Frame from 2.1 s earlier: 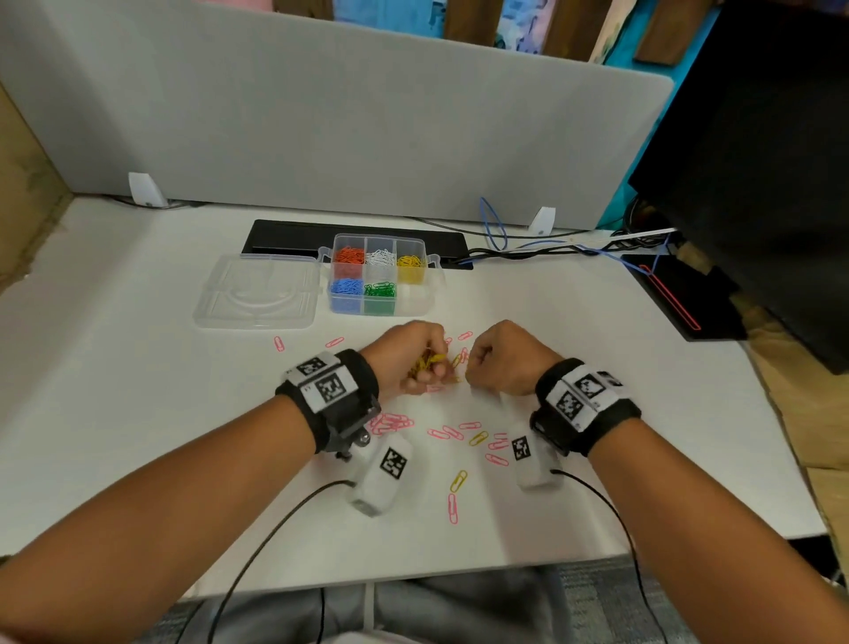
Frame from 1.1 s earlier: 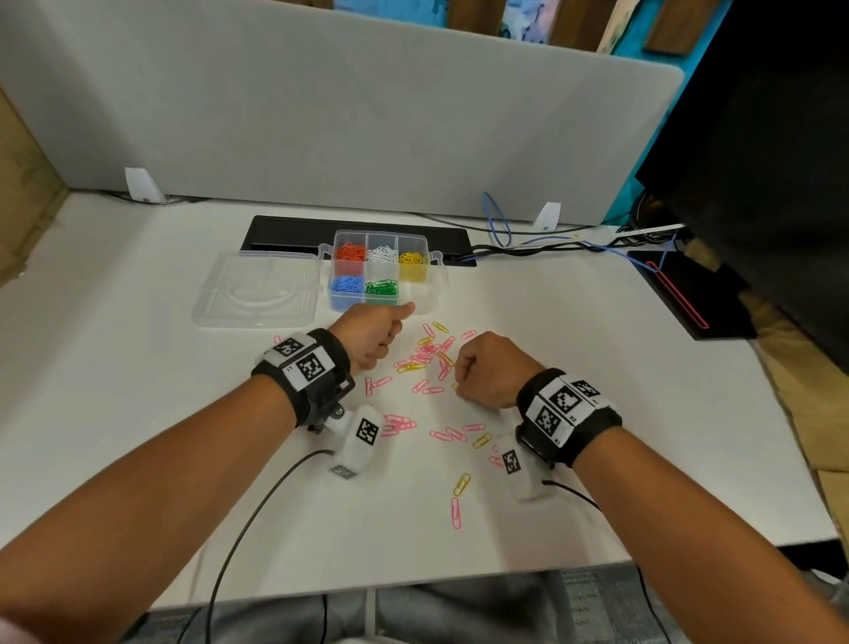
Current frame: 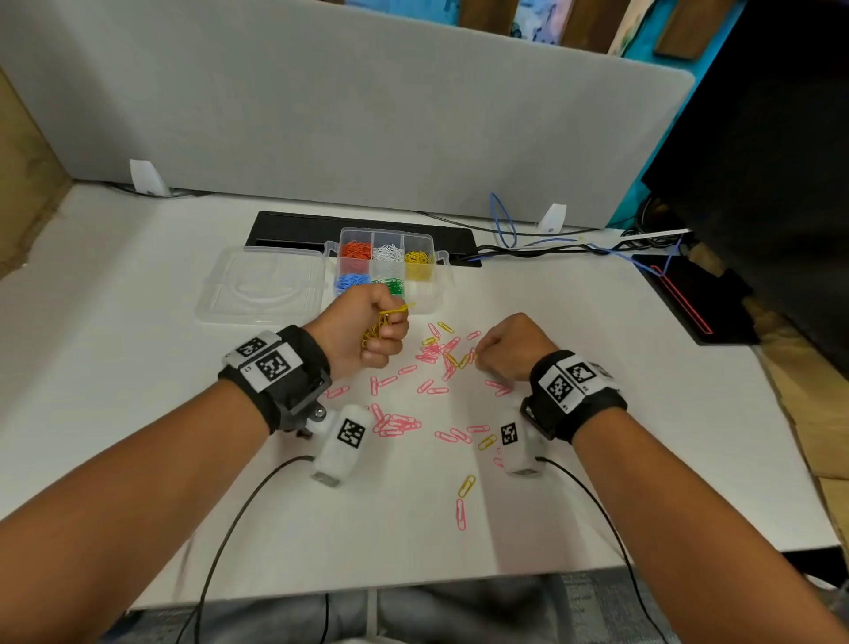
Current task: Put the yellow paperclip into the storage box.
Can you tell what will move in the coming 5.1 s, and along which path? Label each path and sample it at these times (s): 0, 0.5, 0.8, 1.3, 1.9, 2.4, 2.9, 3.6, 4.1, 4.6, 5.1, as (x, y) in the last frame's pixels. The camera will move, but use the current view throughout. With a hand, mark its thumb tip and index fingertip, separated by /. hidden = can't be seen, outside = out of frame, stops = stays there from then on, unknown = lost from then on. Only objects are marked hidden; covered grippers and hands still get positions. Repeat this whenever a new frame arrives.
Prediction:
bunch of yellow paperclips: (381, 325) (402, 345) (421, 360) (403, 245) (418, 217) (418, 259) stops
left hand: (398, 312)/(391, 316) (420, 326)/(427, 333) (440, 326)/(456, 344) (416, 224)/(411, 241) (414, 181)/(423, 190) (405, 213)/(423, 200) (421, 225)/(435, 208) (366, 162)/(375, 164) (360, 241)/(367, 243) (436, 341)/(422, 330) (425, 344)/(427, 338)
right hand: (482, 358)/(480, 359) (490, 372)/(502, 371) (431, 325)/(441, 330) (487, 323)/(493, 336) (500, 368)/(505, 376) (501, 366)/(506, 373) (503, 366)/(508, 372) (451, 262)/(450, 271) (472, 301)/(467, 304) (439, 326)/(451, 321) (477, 345)/(460, 355)

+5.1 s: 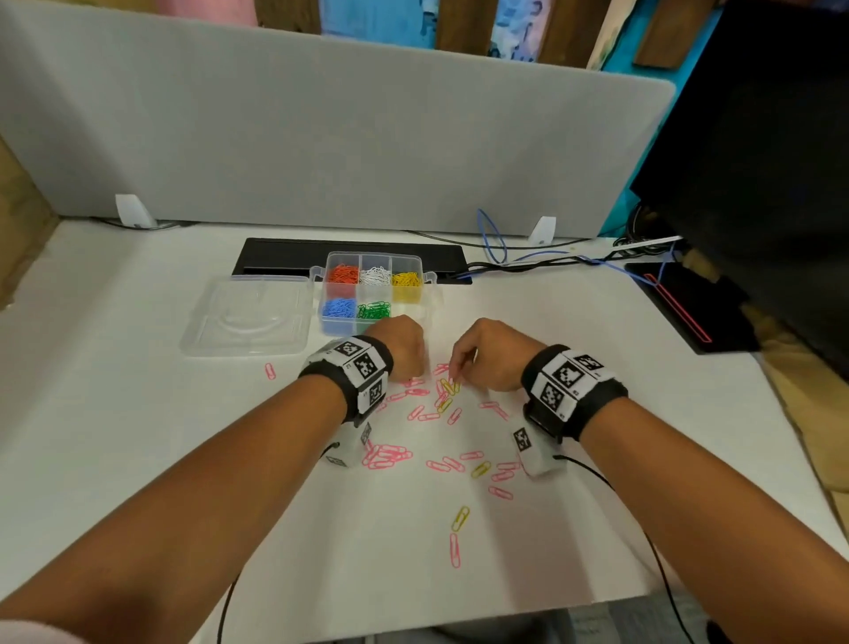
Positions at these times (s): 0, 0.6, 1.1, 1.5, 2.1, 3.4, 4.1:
yellow paperclip: (460, 518) (460, 518) (460, 518) (460, 518) (460, 518) (460, 518) (441, 451)
left hand: (415, 368)/(417, 362) (445, 385)/(454, 391) (439, 357)/(432, 369) (411, 349)/(422, 350) (415, 341)/(418, 360) (492, 476)/(462, 475) (450, 450)/(439, 454)
right hand: (468, 367)/(451, 379) (482, 387)/(466, 382) (473, 383)/(466, 390) (465, 392)/(469, 391) (445, 378)/(436, 387) (500, 427)/(478, 433) (492, 474)/(484, 479)

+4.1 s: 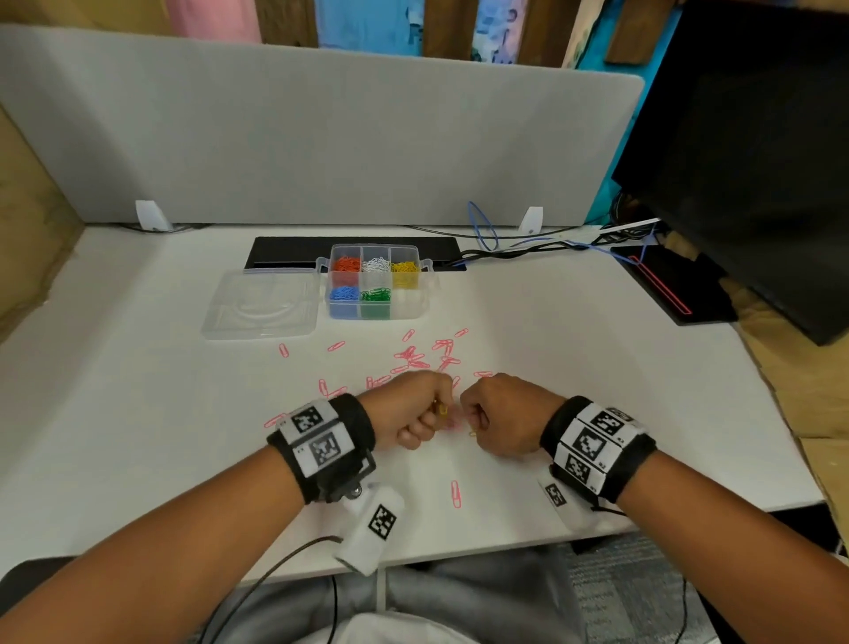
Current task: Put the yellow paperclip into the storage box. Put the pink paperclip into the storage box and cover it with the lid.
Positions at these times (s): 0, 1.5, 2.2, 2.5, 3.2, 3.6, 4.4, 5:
bunch of pink paperclips: (422, 359) (422, 359) (422, 359) (422, 359) (422, 359) (399, 382) (385, 392) (385, 392)
left hand: (448, 405)/(438, 406) (399, 217)/(413, 219) (376, 272)/(381, 270) (460, 507)/(465, 516) (300, 450)/(282, 430) (359, 393)/(357, 397) (334, 332)/(339, 326) (295, 337)/(297, 346)
right hand: (487, 428)/(480, 433) (493, 341)/(501, 350) (533, 354)/(539, 364) (523, 395)/(540, 439) (534, 357)/(540, 400) (423, 343)/(437, 379) (431, 301)/(434, 320) (451, 305)/(447, 311)

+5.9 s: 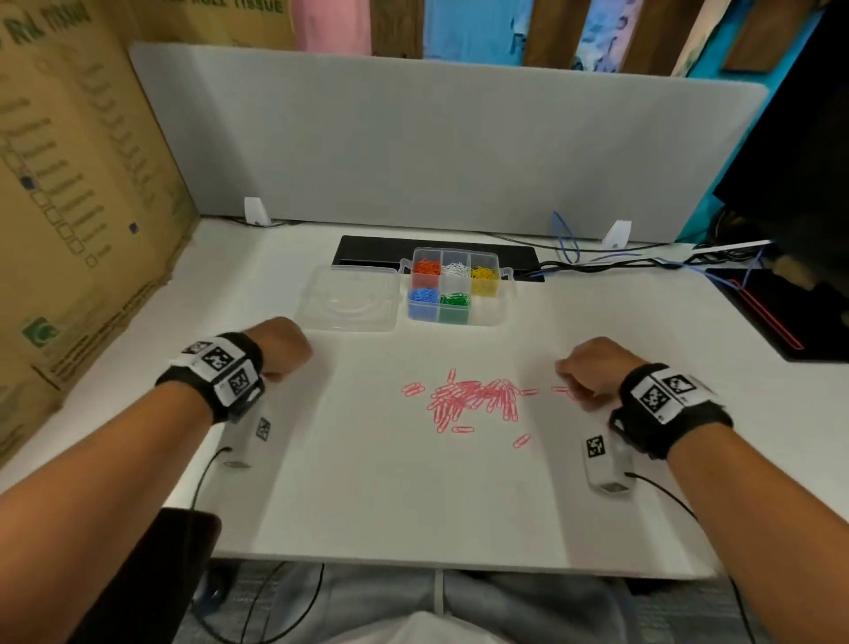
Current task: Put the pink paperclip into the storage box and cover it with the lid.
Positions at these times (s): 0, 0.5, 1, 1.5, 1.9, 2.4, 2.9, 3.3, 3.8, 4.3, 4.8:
clear compartment storage box: (454, 288) (454, 288) (454, 288) (454, 288) (452, 292) (447, 324) stops
bunch of pink paperclips: (471, 400) (471, 400) (475, 398) (469, 411) (461, 405) (471, 425) (491, 429) (488, 432) (495, 424) (487, 439) (483, 437)
left hand: (300, 357)/(299, 370) (407, 412)/(395, 376) (459, 403)/(452, 381) (434, 338)/(448, 329) (417, 324)/(419, 308) (428, 364)/(426, 350) (496, 459)/(474, 403) (468, 430)/(479, 421) (493, 450)/(499, 414) (481, 422)/(495, 418) (488, 304)/(498, 308)
right hand: (563, 373)/(566, 387) (530, 399)/(551, 408) (513, 390)/(522, 390) (461, 374)/(473, 357) (459, 415)/(449, 389) (489, 422)/(466, 414) (497, 397)/(488, 390) (489, 313)/(485, 311) (508, 324)/(516, 338) (525, 398)/(523, 406) (533, 398)/(531, 405)

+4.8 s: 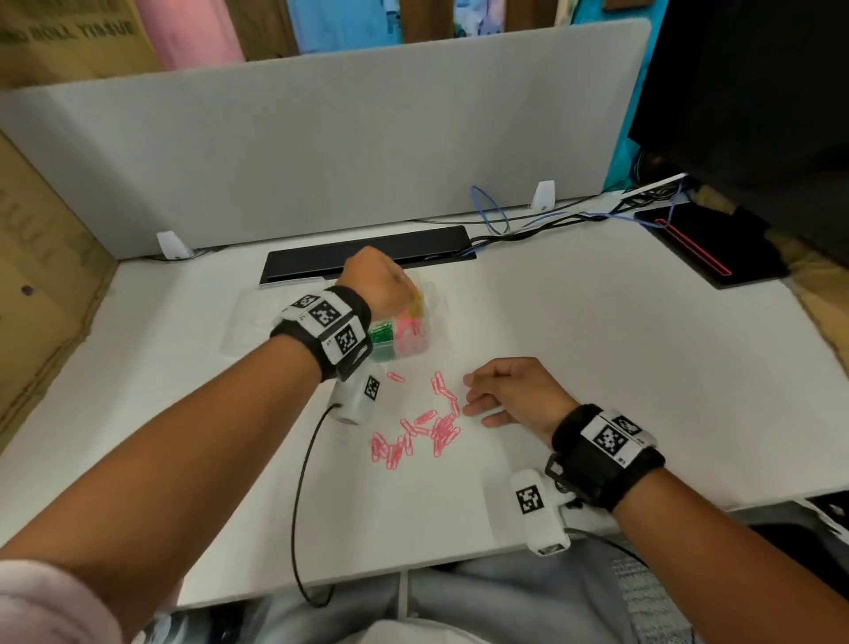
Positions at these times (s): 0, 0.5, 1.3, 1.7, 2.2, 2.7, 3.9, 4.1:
bunch of pink paperclips: (419, 430) (419, 430) (420, 425) (429, 424) (423, 411) stops
left hand: (403, 294)/(415, 296) (405, 318)/(416, 319) (404, 468)/(378, 415) (408, 451)/(402, 418) (390, 419)/(395, 425) (388, 400)/(398, 396) (401, 434)/(384, 396) (410, 436)/(402, 391)
right hand: (464, 380)/(464, 387) (465, 381)/(467, 389) (417, 441)/(410, 394) (434, 440)/(422, 402) (442, 406)/(435, 417) (417, 301)/(410, 307) (453, 427)/(462, 406) (425, 417)/(419, 391)

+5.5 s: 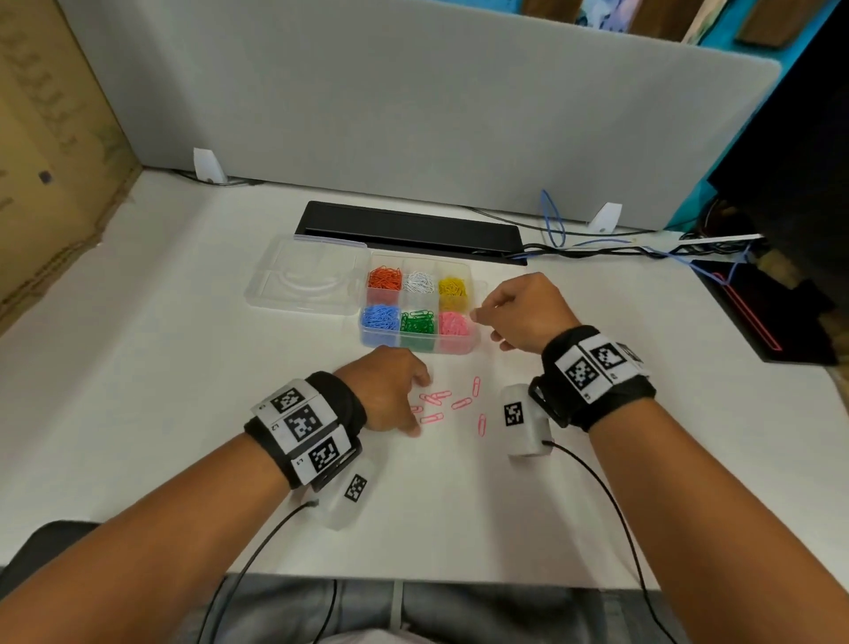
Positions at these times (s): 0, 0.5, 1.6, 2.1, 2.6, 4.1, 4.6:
small bunch of pink paperclips: (442, 402) (466, 403) (475, 408) (475, 408) (486, 419) (463, 422) (477, 426)
left hand: (423, 430)/(429, 376) (467, 420)/(463, 384) (454, 315)/(464, 312) (453, 376)/(454, 370) (435, 390)/(447, 389) (439, 406)/(436, 392) (485, 445)/(462, 431)
right hand: (473, 313)/(483, 319) (526, 435)/(544, 444) (523, 418)/(535, 431) (536, 454)/(551, 437) (504, 430)/(485, 385) (463, 315)/(471, 314) (499, 444)/(493, 415)

